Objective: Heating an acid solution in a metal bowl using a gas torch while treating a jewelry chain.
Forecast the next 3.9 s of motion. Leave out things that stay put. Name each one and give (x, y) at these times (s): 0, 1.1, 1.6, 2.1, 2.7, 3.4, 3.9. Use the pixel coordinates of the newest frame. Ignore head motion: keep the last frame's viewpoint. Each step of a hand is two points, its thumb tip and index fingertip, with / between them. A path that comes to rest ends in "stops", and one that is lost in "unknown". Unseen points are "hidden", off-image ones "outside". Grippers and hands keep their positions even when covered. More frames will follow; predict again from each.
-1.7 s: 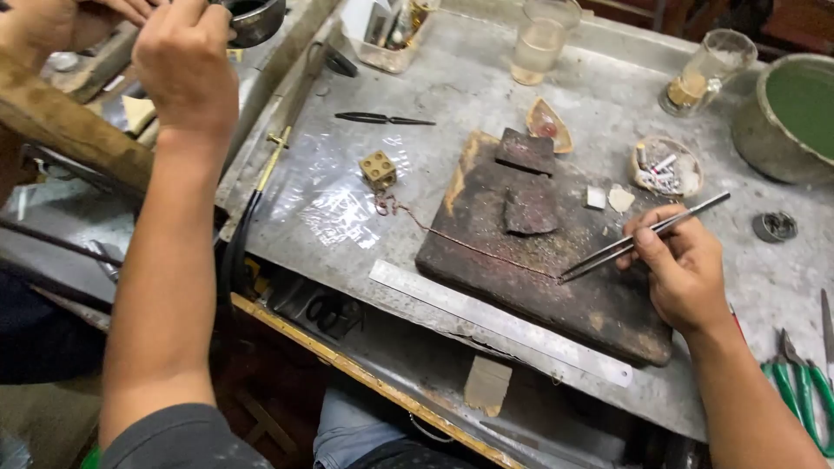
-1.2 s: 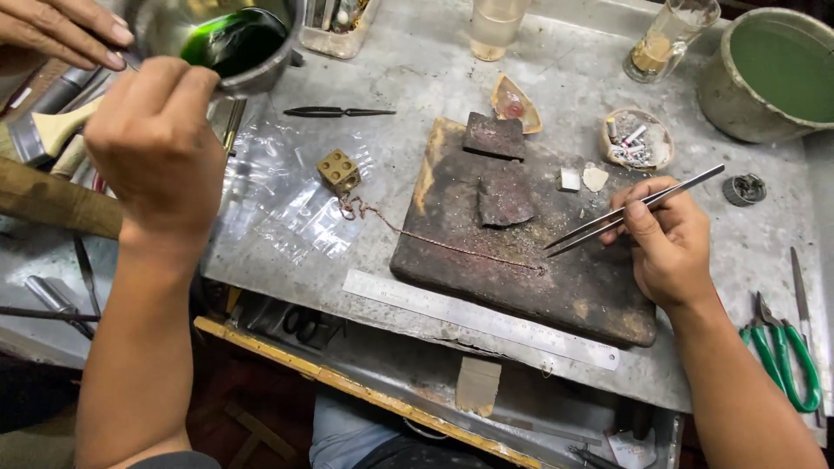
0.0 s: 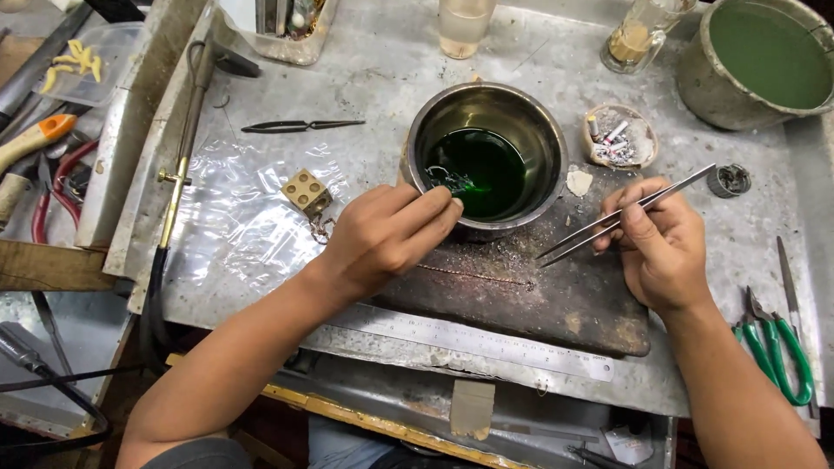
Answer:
thin jewelry chain: (450, 271) (450, 271) (415, 270) (369, 205) (355, 199) (347, 192) (353, 192)
long steel tweezers: (627, 215) (659, 227) (668, 216) (614, 254) (556, 273) (569, 272) (579, 268)
left hand: (450, 201)/(451, 206) (355, 260)/(358, 252) (360, 234)/(361, 243) (355, 172)/(350, 178) (349, 157)/(349, 163) (323, 146)/(325, 149) (328, 154)/(330, 154)
right hand: (628, 208)/(624, 204) (638, 224)/(656, 216) (655, 206)/(662, 206) (592, 251)/(604, 247) (520, 267)/(550, 258) (540, 274)/(568, 261) (555, 268)/(575, 259)

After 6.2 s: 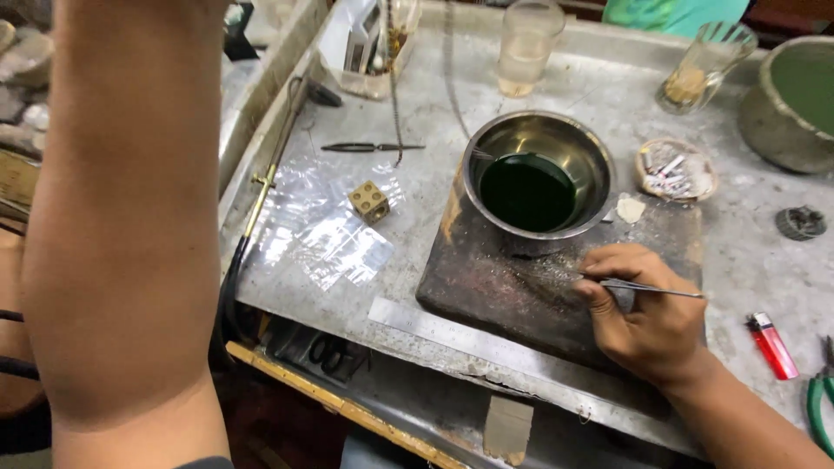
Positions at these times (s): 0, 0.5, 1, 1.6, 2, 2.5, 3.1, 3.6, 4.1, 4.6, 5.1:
thin jewelry chain: hidden (508, 78) (521, 85) (546, 86) (535, 105) (516, 137) (500, 188) (500, 188) (500, 188) (500, 188) hidden
long steel tweezers: (625, 284) (635, 297) (630, 301) (632, 300) (630, 302) (625, 301) (626, 300) (659, 295) (695, 274) (574, 206) outside
right hand: (579, 283)/(595, 270) (582, 285)/(596, 282) (577, 288)/(593, 283) (578, 289)/(594, 282) (577, 292)/(591, 285) (569, 295)/(589, 284) (574, 294)/(591, 284) (630, 288)/(645, 282) (676, 266)/(688, 258) (566, 215)/(572, 193) outside

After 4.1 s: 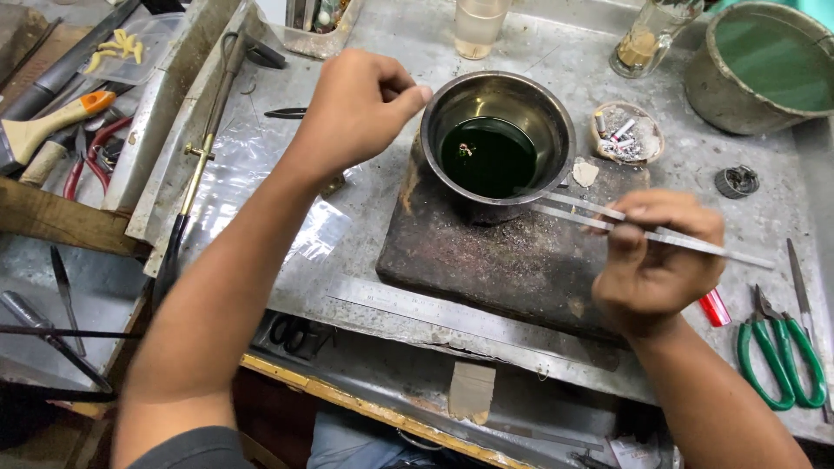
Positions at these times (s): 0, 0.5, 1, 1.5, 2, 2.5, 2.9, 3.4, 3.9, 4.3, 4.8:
long steel tweezers: (648, 231) (539, 170) outside (780, 262) (763, 283) stops
gas torch: (206, 146) (206, 146) (206, 146) (206, 146) (169, 130) (10, 293) (84, 362) (204, 445) (345, 439) (360, 400) (365, 400)
red lighter: (714, 307) (714, 307) (714, 307) (714, 307) (769, 350) (485, 446) (496, 459) (553, 440) (483, 350) (460, 317) (463, 311)
brass dapping cube: (326, 175) (326, 175) (316, 168) (268, 140) stops
left hand: (426, 91)/(420, 103) (312, 51)/(320, 63) (336, 183)/(322, 147) (210, 166)/(161, 154) (159, 158)/(165, 150) (82, 290)/(56, 238) (115, 363)/(109, 333) (215, 459)/(222, 443) (335, 454)/outside (346, 422)/(352, 443) (350, 426)/(357, 445)
right hand: (630, 224)/(642, 216) (527, 179)/(533, 156) (799, 194)/(821, 185) (772, 303)/(743, 281) (747, 350)/(746, 346) (458, 457)/(478, 440) (462, 461)/(480, 454) (537, 456)/(548, 408) (479, 368)/(472, 343) (465, 324)/(460, 304) (475, 314)/(465, 309)

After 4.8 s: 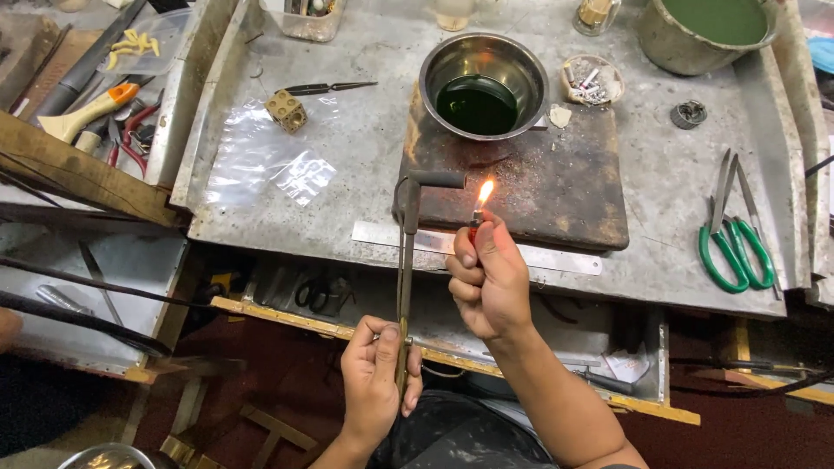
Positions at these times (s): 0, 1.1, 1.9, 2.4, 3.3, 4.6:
gas torch: (405, 300) (365, 225) (373, 209) (376, 207) stops
red lighter: (476, 228) (678, 238) (680, 238) (675, 238) hidden hidden
left hand: (393, 328)/(399, 346) (367, 224)/(365, 247) (372, 216)/(371, 240) (375, 216)/(375, 237) (368, 222)/(374, 241) (376, 216)/(380, 235)
right hand: (487, 224)/(478, 222) (693, 229)/(711, 212) (695, 233)/(712, 214) (689, 233)/(702, 215) (557, 349)/(558, 351) (558, 304)/(560, 338)

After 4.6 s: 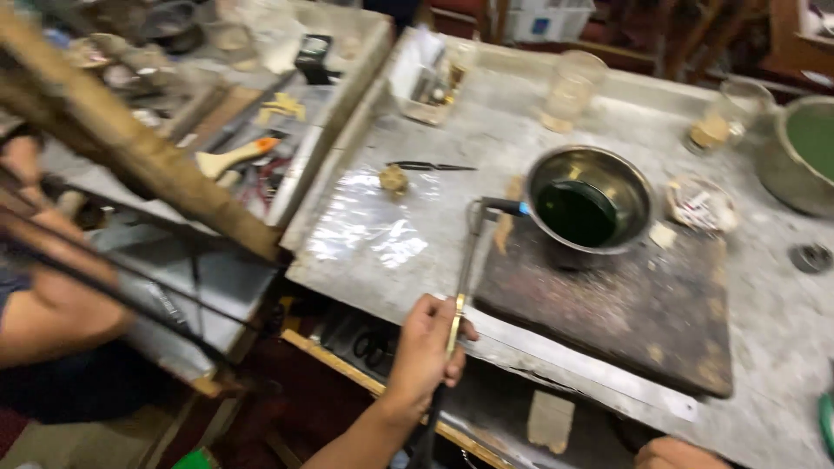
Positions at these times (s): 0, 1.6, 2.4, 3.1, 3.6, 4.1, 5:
long iron tongs: hidden outside outside (833, 327) (760, 339) (773, 357) (795, 372)
right hand: (636, 446)/outside outside outside/(833, 375) outside (783, 435)/(762, 421) (787, 422)/(776, 423) (803, 418)/(782, 422)

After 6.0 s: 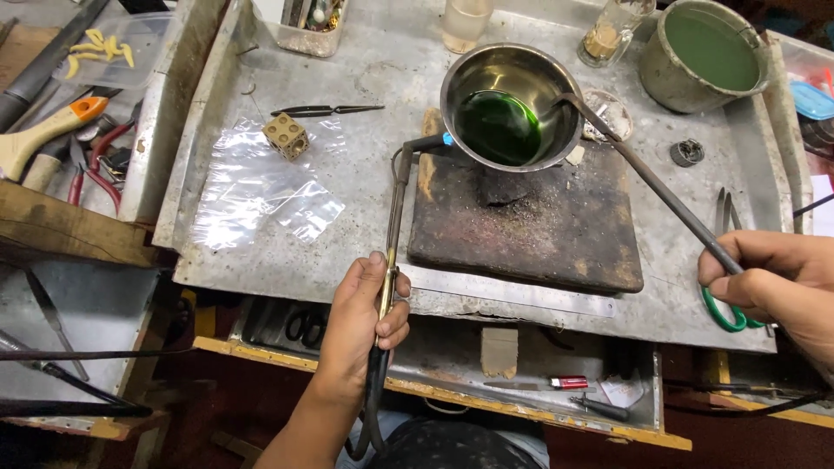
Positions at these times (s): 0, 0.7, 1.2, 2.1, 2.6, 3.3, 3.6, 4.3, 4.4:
long iron tongs: (697, 232) (690, 233) (689, 239) (693, 237) (698, 238) (693, 248) (695, 247) (690, 243) (688, 242)
right hand: (720, 286)/(712, 293) (705, 282)/(696, 284) (706, 289)/(695, 294) (709, 290)/(705, 301) (711, 292)/(706, 298) (698, 285)/(694, 295) (705, 293)/(703, 301) (696, 285)/(690, 292) (695, 285)/(689, 291)

